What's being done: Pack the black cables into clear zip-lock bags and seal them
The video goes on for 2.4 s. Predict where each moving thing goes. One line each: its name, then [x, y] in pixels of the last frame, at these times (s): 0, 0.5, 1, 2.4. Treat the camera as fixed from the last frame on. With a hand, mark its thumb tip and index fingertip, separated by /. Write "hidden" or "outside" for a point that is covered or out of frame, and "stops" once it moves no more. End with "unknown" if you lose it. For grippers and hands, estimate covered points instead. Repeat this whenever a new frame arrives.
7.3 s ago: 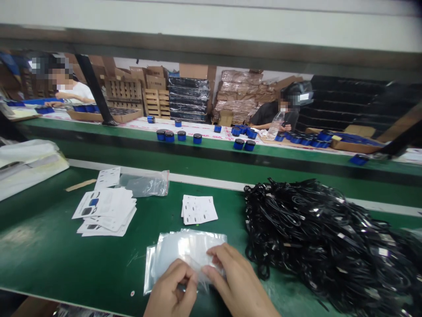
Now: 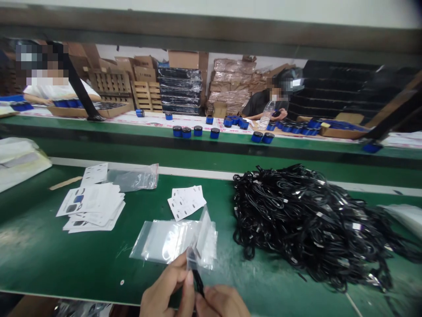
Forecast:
clear zip-lock bag: hidden [197, 244] [201, 267] [201, 287]
coiled black cable: hidden hidden [200, 264] [195, 291]

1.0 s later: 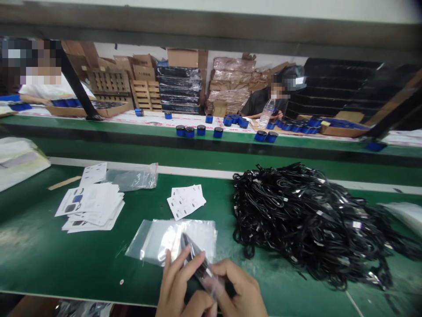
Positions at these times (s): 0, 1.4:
clear zip-lock bag: [200, 266] [200, 286]
coiled black cable: [199, 263] [194, 290]
left hand: [204, 292]/[203, 300] [188, 263]/[190, 271]
right hand: [212, 274]/[208, 275] [215, 263]/[213, 275]

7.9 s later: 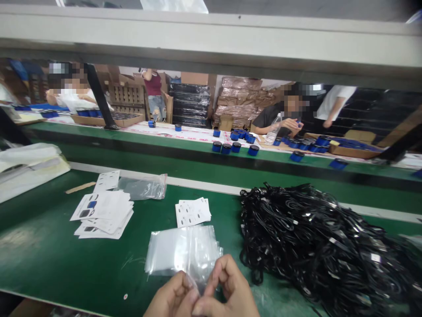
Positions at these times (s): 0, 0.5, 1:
clear zip-lock bag: [198, 271] [191, 268] [185, 265]

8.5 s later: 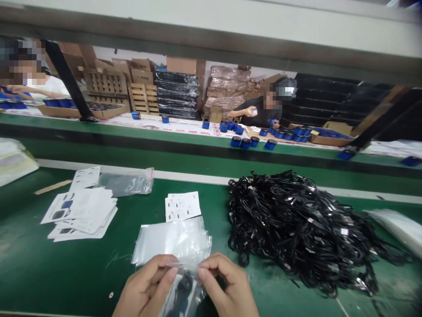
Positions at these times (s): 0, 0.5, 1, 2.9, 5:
clear zip-lock bag: hidden hidden hidden [188, 277] [181, 247]
small white printed card: [184, 205] [184, 205] [184, 205] [175, 204] hidden
right hand: [203, 269]/[197, 274] [196, 272]/[192, 281] [191, 273]/[189, 285] [171, 221]/[177, 207] [180, 269]/[182, 289]

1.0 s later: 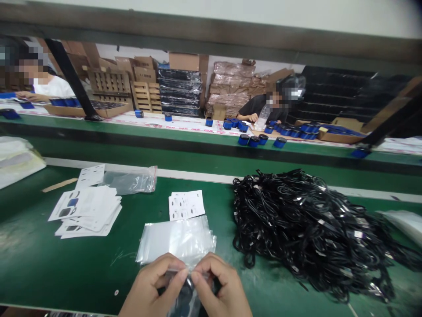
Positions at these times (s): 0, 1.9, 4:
clear zip-lock bag: hidden [192, 276] [185, 246]
small white printed card: [188, 204] [179, 203] hidden
left hand: [187, 266]/[186, 278] [190, 315]/[195, 274] [174, 269]/[165, 295]
right hand: [196, 273]/[193, 285] [174, 220]/[180, 206] [184, 269]/[186, 289]

